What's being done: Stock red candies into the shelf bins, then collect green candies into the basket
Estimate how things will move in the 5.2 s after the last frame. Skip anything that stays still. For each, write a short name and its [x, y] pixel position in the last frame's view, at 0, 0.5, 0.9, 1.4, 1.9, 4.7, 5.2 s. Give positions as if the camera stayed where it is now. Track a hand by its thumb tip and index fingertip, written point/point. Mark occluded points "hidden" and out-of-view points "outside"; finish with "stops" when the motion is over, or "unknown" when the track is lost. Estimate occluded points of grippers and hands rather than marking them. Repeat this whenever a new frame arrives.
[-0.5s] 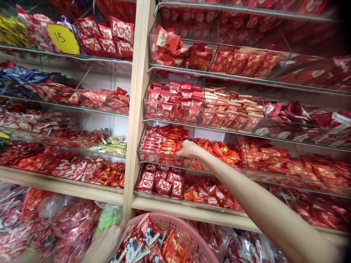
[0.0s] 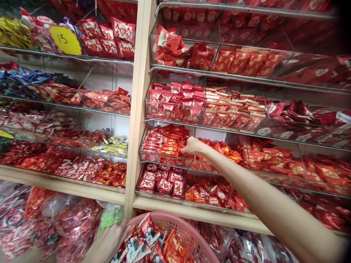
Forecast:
pink plastic basket of candies: [162, 242] [160, 247] outside outside outside [161, 235] [159, 232]
small red candy packet: hidden [197, 139] outside outside outside hidden hidden
left hand: [127, 226]/[128, 225] [128, 227]/[127, 228] [132, 227]/[130, 227] [133, 229]/[128, 230] [135, 229]/[129, 229] [127, 230]/[129, 224] [128, 227]/[131, 226]
right hand: [182, 152]/[186, 152] [190, 143]/[202, 148] outside outside outside [183, 139]/[183, 140] [179, 129]/[178, 127]

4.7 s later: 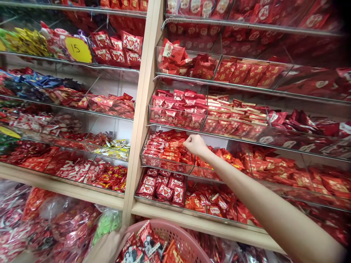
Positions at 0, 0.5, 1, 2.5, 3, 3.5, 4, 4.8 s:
right hand: [184, 144]/[185, 146] [181, 135]/[180, 132] [183, 131]/[183, 125] [185, 138]/[183, 138] [186, 129]/[189, 125] [181, 131]/[183, 125] [184, 157]/[186, 155] [181, 150]/[177, 148]

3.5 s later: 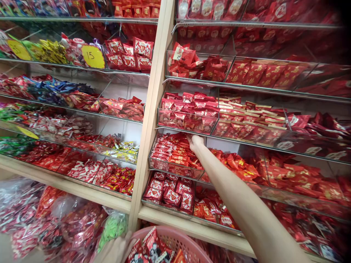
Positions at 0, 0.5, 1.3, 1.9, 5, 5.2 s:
pink plastic basket of candies: [165, 248] [166, 252] [165, 253] [167, 254] outside outside
right hand: [190, 134]/[192, 128] [194, 161]/[196, 159] [191, 154]/[187, 151] [181, 159]/[181, 157] [179, 161]/[181, 159] [195, 158]/[193, 159]

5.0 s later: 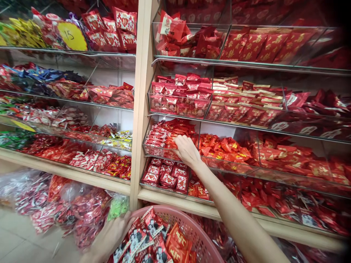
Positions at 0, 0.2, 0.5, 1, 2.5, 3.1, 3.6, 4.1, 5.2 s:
pink plastic basket of candies: [163, 240] [160, 245] outside outside outside outside outside [156, 245] [162, 226]
red-orange candy packets: hidden [192, 142] [192, 188] outside hidden hidden hidden hidden hidden
right hand: [172, 147]/[174, 144] [185, 142]/[184, 143] [188, 185]/[186, 188] outside outside [203, 256]/[196, 251] outside/[189, 250] [198, 235]/[193, 227] [190, 138]/[190, 141]

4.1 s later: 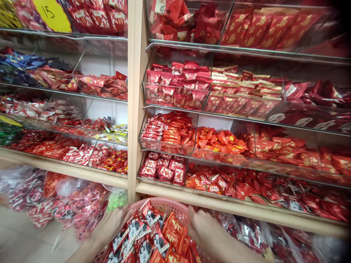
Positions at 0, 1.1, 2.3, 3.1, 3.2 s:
pink plastic basket of candies: [154, 235] [160, 217] [160, 219] [158, 215] [158, 215]
right hand: [194, 225]/[189, 217] [186, 131]/[186, 134] [178, 128]/[176, 129] [165, 127]/[163, 126] [165, 125]/[163, 125]

